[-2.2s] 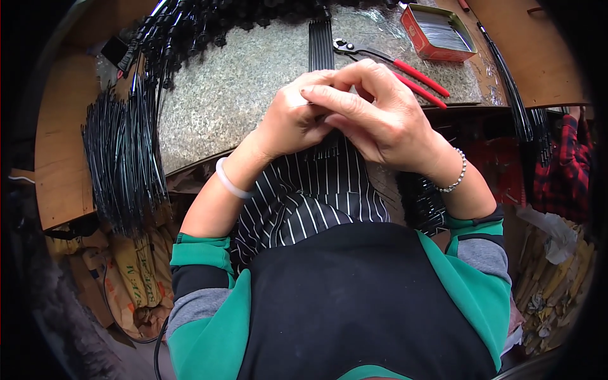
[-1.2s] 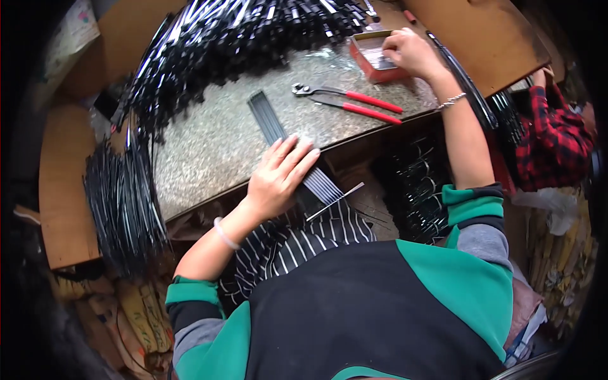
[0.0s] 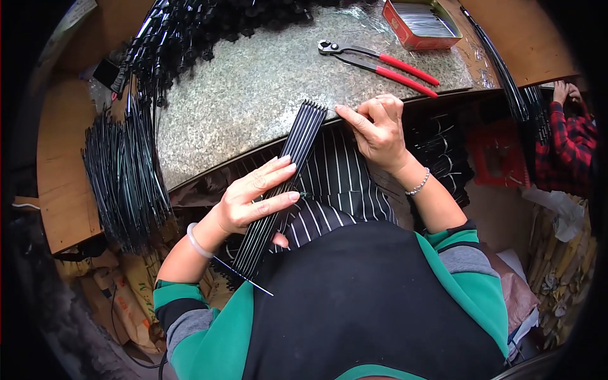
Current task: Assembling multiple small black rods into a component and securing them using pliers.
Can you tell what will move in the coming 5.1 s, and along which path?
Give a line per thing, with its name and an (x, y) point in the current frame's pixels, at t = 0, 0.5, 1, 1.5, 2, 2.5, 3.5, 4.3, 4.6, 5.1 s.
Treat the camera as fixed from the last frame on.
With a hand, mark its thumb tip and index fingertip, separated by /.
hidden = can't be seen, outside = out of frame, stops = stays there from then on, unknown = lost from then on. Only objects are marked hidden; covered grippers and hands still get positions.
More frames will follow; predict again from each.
bundle of black umbrella ribs: (277, 190) (281, 190) (281, 191) (276, 196) (366, 89) (364, 99) (365, 111) (341, 106) (322, 105) (305, 108)
umbrella shaft with black hub: hidden hidden hidden hidden hidden outside (124, 23) (242, 124) (258, 124) (272, 128)
thin silver tie wire: (242, 276) (240, 276) (243, 276) (229, 277) (336, 155) (352, 167) (356, 182) hidden hidden hidden
thin silver tie wire: (331, 109) (324, 109) (322, 109) (332, 117) (370, 32) (364, 49) (360, 48) (322, 30) (304, 23) (275, 48)
left hand: (288, 246)/(298, 194) (288, 245)/(298, 197) (287, 242)/(298, 198) (284, 253)/(295, 200) outside outside unknown
right hand: (351, 122)/(338, 108) (354, 123)/(337, 109) (353, 121)/(336, 109) (355, 141)/(339, 103) (342, 120)/(321, 115) (349, 123)/(331, 117) (359, 125)/(337, 117) (327, 129)/(312, 120) (311, 129)/(295, 120) (293, 120)/(287, 108)

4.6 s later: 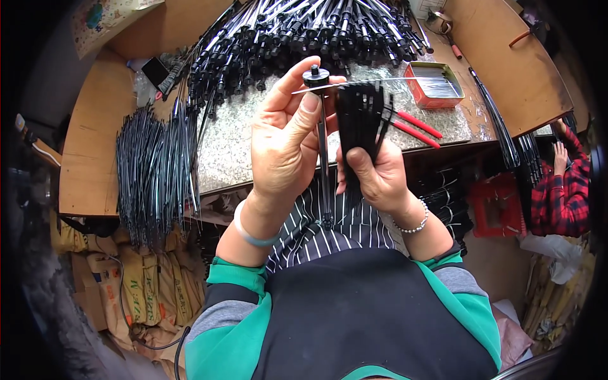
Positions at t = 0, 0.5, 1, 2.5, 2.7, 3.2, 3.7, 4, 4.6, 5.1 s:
bundle of black umbrella ribs: (359, 141) (345, 142) (344, 143) (340, 144) (339, 150) (340, 156) (339, 155) (334, 156) (316, 164) (300, 167)
umbrella shaft with black hub: (323, 142) (328, 148) (338, 148) (330, 151) (335, 155) (337, 160) (338, 159) (334, 158) (316, 161) (299, 165)
thin silver tie wire: (356, 83) (336, 96) (362, 92) (344, 104) (344, 101) (349, 106) (349, 107) (344, 129) (334, 144) (315, 158)
left hand: (311, 95)/(310, 56) (309, 99)/(315, 73) (311, 91)/(343, 84) (323, 112)/(318, 90) (322, 118)/(323, 95) (318, 118)/(332, 95) (306, 114)/(333, 98) (295, 112)/(327, 98) (349, 145)/(343, 119) (335, 148)/(329, 122)
right hand: (351, 155)/(337, 150) (337, 148)/(330, 141) (347, 145)/(330, 129) (341, 145)/(348, 131) (344, 144)/(347, 129) (346, 146)/(347, 135) (345, 142)/(343, 143) (339, 141)/(338, 139) (338, 194)/(354, 137) (390, 128)/(395, 132)

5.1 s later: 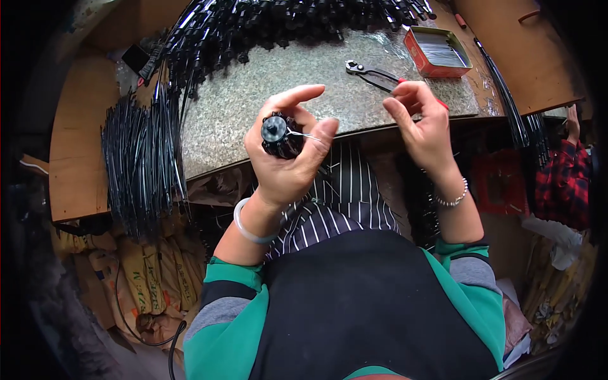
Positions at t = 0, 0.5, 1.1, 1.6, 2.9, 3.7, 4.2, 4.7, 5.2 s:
bundle of black umbrella ribs: (285, 146) (278, 130) (282, 131) (289, 148) (287, 140) (284, 136) (414, 60) (315, 43) (316, 51)
umbrella shaft with black hub: (284, 144) (278, 128) (282, 131) (290, 146) (287, 140) (291, 142) (447, 46) outside outside
red-handled pliers: (395, 86) (387, 119) (376, 140) (378, 184) (372, 152) (412, 89) stops
thin silver tie wire: hidden hidden hidden hidden hidden hidden (519, 7) outside outside
thin silver tie wire: (302, 135) (297, 112) (297, 111) (305, 133) (300, 123) hidden hidden hidden hidden
left hand: (326, 122)/(317, 92) (307, 100)/(302, 74) (309, 104)/(305, 80) (321, 119)/(318, 90) (327, 117)/(321, 90) (262, 71)/(270, 38) (347, 108)/(366, 121) (339, 17)/outside outside
right hand: (391, 98)/(397, 103) (413, 157)/(417, 147) (404, 185)/(409, 161) (405, 237)/(399, 215) (395, 182)/(377, 129) (416, 106)/(423, 88) (383, 50)/(356, 23) (330, 78)/(371, 13) (334, 44)/outside

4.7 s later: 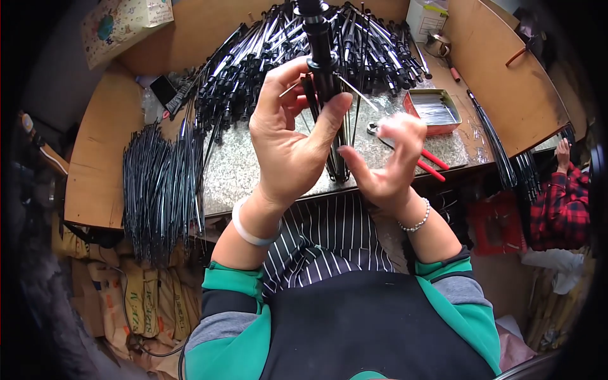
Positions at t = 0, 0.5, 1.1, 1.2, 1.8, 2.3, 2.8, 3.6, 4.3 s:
bundle of black umbrella ribs: (331, 123) (330, 128) (331, 127) (330, 129) (343, 130) (345, 128) (339, 134) (329, 124) (347, 135)
umbrella shaft with black hub: (325, 81) (329, 79) (328, 82) (326, 84) (331, 85) (334, 83) (331, 88) (330, 78) (344, 88)
thin silver tie wire: (347, 84) (350, 79) (353, 74) (352, 76) (356, 82) (362, 85) (350, 101) (331, 90) (365, 94)
left hand: (348, 103)/(312, 58) (333, 76)/(325, 40) (338, 98)/(317, 61) (337, 103)/(316, 63) (337, 105)/(323, 65) (339, 105)/(320, 68) (344, 108)/(312, 72) (349, 91)/(321, 64) (342, 107)/(325, 38)
right hand: (339, 147)/(371, 95) (343, 121)/(366, 72) (332, 124)/(353, 93) (329, 127)/(352, 98) (353, 131)/(358, 121) (353, 135)/(358, 114) (343, 140)/(350, 113) (331, 131)/(350, 94) (348, 129)/(329, 100)

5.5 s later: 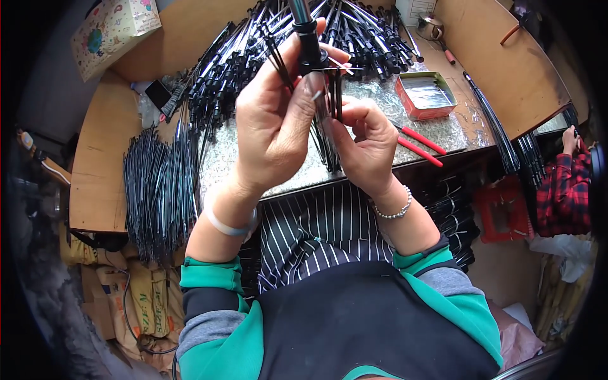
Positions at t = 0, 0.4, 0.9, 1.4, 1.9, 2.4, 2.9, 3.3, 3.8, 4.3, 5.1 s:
bundle of black umbrella ribs: (325, 119) (317, 115) (317, 114) (292, 162) (322, 203) (289, 189) (285, 171) (281, 192) (284, 191) (289, 194) (292, 185)
umbrella shaft with black hub: (313, 66) (309, 67) (303, 72) (265, 140) (328, 198) (282, 171) (281, 156) (276, 178) (279, 178) (284, 179) (288, 168)
red-handled pliers: (401, 135) (401, 135) (401, 135) (401, 135) (401, 135) (401, 132) (368, 159) (364, 213) (361, 201) (359, 201) (365, 175)
thin silver tie wire: (334, 69) (331, 65) (326, 67) (301, 145) (305, 159) (307, 167) (300, 148) (300, 173) (301, 177) (303, 179) hidden
left hand: (317, 75)/(319, 28) (338, 81)/(319, 29) (331, 81)/(312, 34) (336, 148)/(339, 123) (350, 199)/(343, 171) (315, 162)/(324, 144) (315, 148)/(320, 134) (317, 169)/(325, 148) (321, 176)/(326, 152) (321, 174)/(330, 157) (319, 174)/(327, 139)
right hand: (321, 124)/(330, 109) (320, 121)/(325, 107) (327, 131)/(344, 121) (335, 196)/(320, 177) (333, 203)/(340, 203) (405, 151)/(412, 139) (392, 181)/(392, 159) (385, 248)/(383, 223) (377, 228)/(372, 199) (379, 226)/(359, 181) (382, 195)/(385, 184)

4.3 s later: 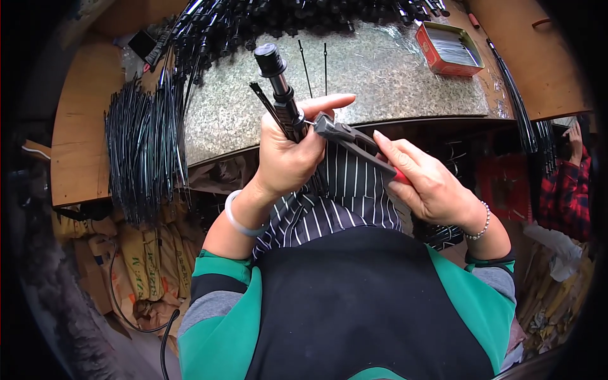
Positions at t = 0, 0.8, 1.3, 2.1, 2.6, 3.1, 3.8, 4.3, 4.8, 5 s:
bundle of black umbrella ribs: (297, 138) (299, 126) (343, 135) (512, 88) (509, 95) stops
umbrella shaft with black hub: (290, 116) (295, 102) (307, 98) (502, 68) stops
red-handled pliers: (375, 155) (381, 125) (401, 83) (401, 83) (403, 81) (423, 82) stops
bunch of thin black rods: hidden hidden hidden hidden hidden (128, 145) outside (334, 93) (324, 114) (342, 108)
left hand: (334, 116)/(344, 98) (330, 118)/(341, 76) (309, 71)/(317, 36) (238, 96)/(231, 85) (146, 130)/(140, 127) (128, 125)/(123, 128) (335, 56)/(298, 21) (336, 177)/(349, 181) (335, 214)/(340, 236) (356, 230)/(356, 237)
right hand: (394, 186)/(378, 130) (400, 150)/(403, 138) (357, 200)/(354, 134) (515, 107)/(521, 94) (441, 102)/(450, 82) (449, 103)/(458, 88) outside/(278, 3) (321, 51)/(339, 31) (355, 148)/(349, 155) (334, 167)/(315, 160)

